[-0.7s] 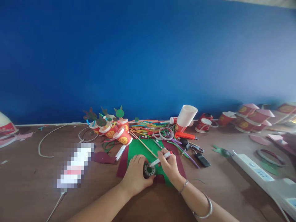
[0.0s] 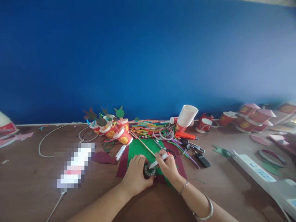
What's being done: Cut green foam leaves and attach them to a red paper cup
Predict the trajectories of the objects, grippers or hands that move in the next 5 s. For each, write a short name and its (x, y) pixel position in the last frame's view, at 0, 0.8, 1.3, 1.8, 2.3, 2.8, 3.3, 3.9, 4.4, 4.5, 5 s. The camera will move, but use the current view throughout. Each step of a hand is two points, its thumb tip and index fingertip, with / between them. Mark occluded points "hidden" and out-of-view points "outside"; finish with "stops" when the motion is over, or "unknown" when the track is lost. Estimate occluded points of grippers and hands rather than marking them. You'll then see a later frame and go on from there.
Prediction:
white marker with red end: (159, 160) (157, 162) (154, 159) (147, 159) (147, 169) (159, 169) (160, 158) (166, 161) (167, 164) stops
small white tape roll: (149, 170) (149, 170) (149, 169) (148, 169) (148, 169) (149, 169) (150, 169) (138, 152) stops
left hand: (150, 176)/(149, 166) (150, 176)/(149, 166) (152, 178)/(149, 165) (154, 178)/(149, 162) (152, 176)/(147, 165) (154, 177)/(148, 166) (153, 177)/(148, 166) (140, 154)/(136, 149) stops
right hand: (155, 153)/(161, 162) (153, 155)/(159, 164) (150, 155)/(154, 163) (145, 158)/(151, 166) (146, 167)/(148, 168) (153, 166)/(155, 172) (157, 152)/(158, 160) (160, 157)/(160, 161) (158, 161)/(165, 166) stops

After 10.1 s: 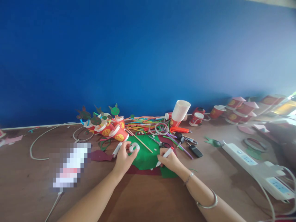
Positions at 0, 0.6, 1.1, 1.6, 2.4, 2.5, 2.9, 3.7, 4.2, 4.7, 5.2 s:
white marker with red end: (165, 157) (165, 154) (165, 154) (166, 154) (166, 155) (167, 154) (165, 151) (150, 144) (144, 150) (140, 152) (139, 153)
small white tape roll: (134, 147) (134, 148) (134, 148) (134, 148) (135, 147) (134, 146) (137, 141) stops
left hand: (137, 149)/(132, 144) (137, 149)/(132, 144) (137, 149)/(132, 144) (137, 149)/(132, 144) (137, 149)/(132, 144) (136, 149)/(132, 144) (142, 165)/(148, 163) (125, 150)/(128, 150) (124, 145)/(126, 145) stops
right hand: (158, 158)/(162, 160) (158, 154)/(162, 157) (158, 151)/(162, 156) (160, 154)/(163, 156) (160, 156)/(164, 158) (159, 154)/(164, 157) (157, 146)/(154, 151) (144, 139)/(140, 144) (136, 148)/(138, 151) (135, 153)/(136, 154) (135, 153)/(135, 156)

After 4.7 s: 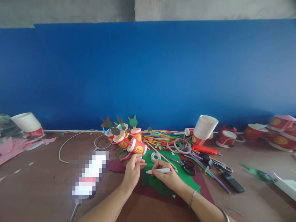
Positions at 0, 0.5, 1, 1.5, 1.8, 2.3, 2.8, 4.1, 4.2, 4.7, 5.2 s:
right hand: (153, 171)/(154, 173) (153, 171)/(154, 175) (153, 172)/(153, 176) (153, 171)/(153, 175) (154, 170)/(154, 174) (155, 171)/(157, 174) (156, 172)/(157, 175) (153, 173)/(154, 177) (153, 172)/(153, 176) (156, 163)/(161, 169) unknown

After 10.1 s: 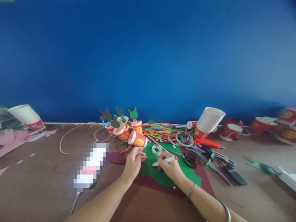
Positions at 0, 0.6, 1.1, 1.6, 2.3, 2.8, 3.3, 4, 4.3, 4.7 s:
right hand: (159, 159)/(161, 164) (158, 160)/(160, 165) (158, 161)/(161, 165) (159, 160)/(160, 164) (159, 161)/(161, 165) (159, 160)/(161, 165) (159, 160)/(161, 165) (158, 159)/(161, 164) (155, 160)/(157, 164) (153, 162)/(156, 166)

